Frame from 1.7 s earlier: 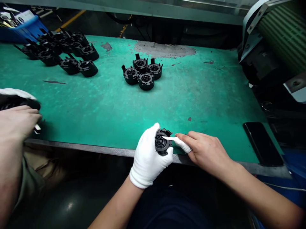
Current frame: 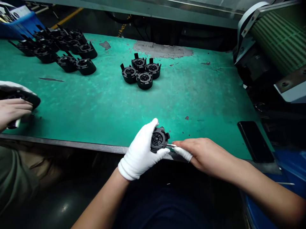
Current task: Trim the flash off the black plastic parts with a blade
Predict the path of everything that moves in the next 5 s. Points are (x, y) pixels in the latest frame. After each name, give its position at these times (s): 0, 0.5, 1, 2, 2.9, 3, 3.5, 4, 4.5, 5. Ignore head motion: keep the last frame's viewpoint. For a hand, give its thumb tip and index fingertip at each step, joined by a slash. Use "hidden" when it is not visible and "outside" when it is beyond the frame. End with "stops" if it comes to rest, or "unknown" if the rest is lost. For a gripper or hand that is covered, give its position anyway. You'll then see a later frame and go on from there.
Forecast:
round black plastic part: (159, 139) (160, 139) (156, 139) (156, 141) (144, 139) (144, 139) (144, 138) (144, 138) (155, 163) (152, 157)
slim trimming blade with pale handle: (174, 146) (173, 144) (177, 146) (208, 156) (159, 151) (160, 150) (163, 145) (162, 144) (176, 166) (172, 167)
left hand: (169, 149)/(158, 120) (168, 150)/(161, 121) (168, 147)/(150, 125) (161, 148)/(150, 124) (151, 148)/(141, 122) (150, 148)/(142, 122) (151, 147)/(143, 123) (151, 147)/(142, 122) (159, 170)/(149, 132) (152, 155)/(146, 144)
right hand: (191, 154)/(172, 147) (190, 151)/(171, 144) (178, 153)/(173, 157) (213, 148)/(200, 154) (175, 158)/(160, 147) (175, 157)/(160, 146) (177, 151)/(163, 140) (176, 150)/(162, 140) (160, 179)/(160, 150) (178, 169)/(164, 168)

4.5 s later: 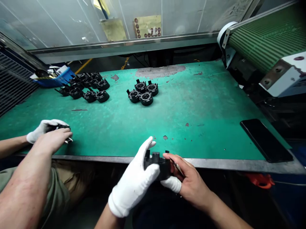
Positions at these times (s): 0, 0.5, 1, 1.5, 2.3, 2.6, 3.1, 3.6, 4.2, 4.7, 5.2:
round black plastic part: (158, 167) (158, 164) (161, 160) (160, 161) (165, 172) (162, 166) (160, 164) (161, 164) (162, 166) stops
slim trimming blade with pale handle: (178, 169) (180, 174) (171, 165) (170, 164) (174, 165) (174, 169) (171, 166) (170, 165) (171, 164) (172, 165) (172, 167)
left hand: (159, 170)/(151, 141) (159, 163)/(153, 152) (161, 162)/(158, 153) (161, 163)/(158, 154) (168, 179)/(164, 154) (166, 168)/(163, 155) (166, 168)/(166, 160) (166, 168)/(166, 160) (167, 168)/(166, 161) (168, 171)/(169, 167) (167, 169)/(165, 162)
right hand: (165, 180)/(162, 156) (184, 174)/(172, 175) (174, 165)/(170, 180) (173, 166)/(174, 180) (175, 171)/(164, 175) (179, 171)/(173, 184) (174, 168)/(168, 176) (173, 167)/(167, 176) (176, 170)/(167, 171) (176, 168)/(167, 171) (176, 170)/(168, 177)

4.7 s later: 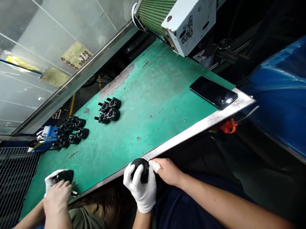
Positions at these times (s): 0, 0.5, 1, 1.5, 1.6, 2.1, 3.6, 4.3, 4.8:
round black plastic part: (141, 170) (140, 169) (140, 169) (141, 170) (141, 170) (141, 172) (122, 164) (123, 162) (122, 168)
slim trimming blade with pale handle: (149, 162) (151, 163) (151, 163) (149, 165) (149, 164) (149, 163) (145, 150) (136, 154) hidden
left hand: (149, 168)/(141, 167) (148, 167)/(138, 164) (149, 167)/(143, 167) (148, 169)/(143, 168) (149, 168)/(144, 169) (149, 170)/(146, 171) (121, 172)/(121, 154) (121, 169)/(120, 151) (124, 169)/(122, 160)
right hand: (151, 163)/(148, 168) (153, 165)/(151, 173) (153, 164)/(149, 168) (151, 165)/(152, 175) (151, 164)/(152, 173) (151, 163)/(150, 171) (155, 149)/(142, 146) (138, 155)/(134, 156) unknown

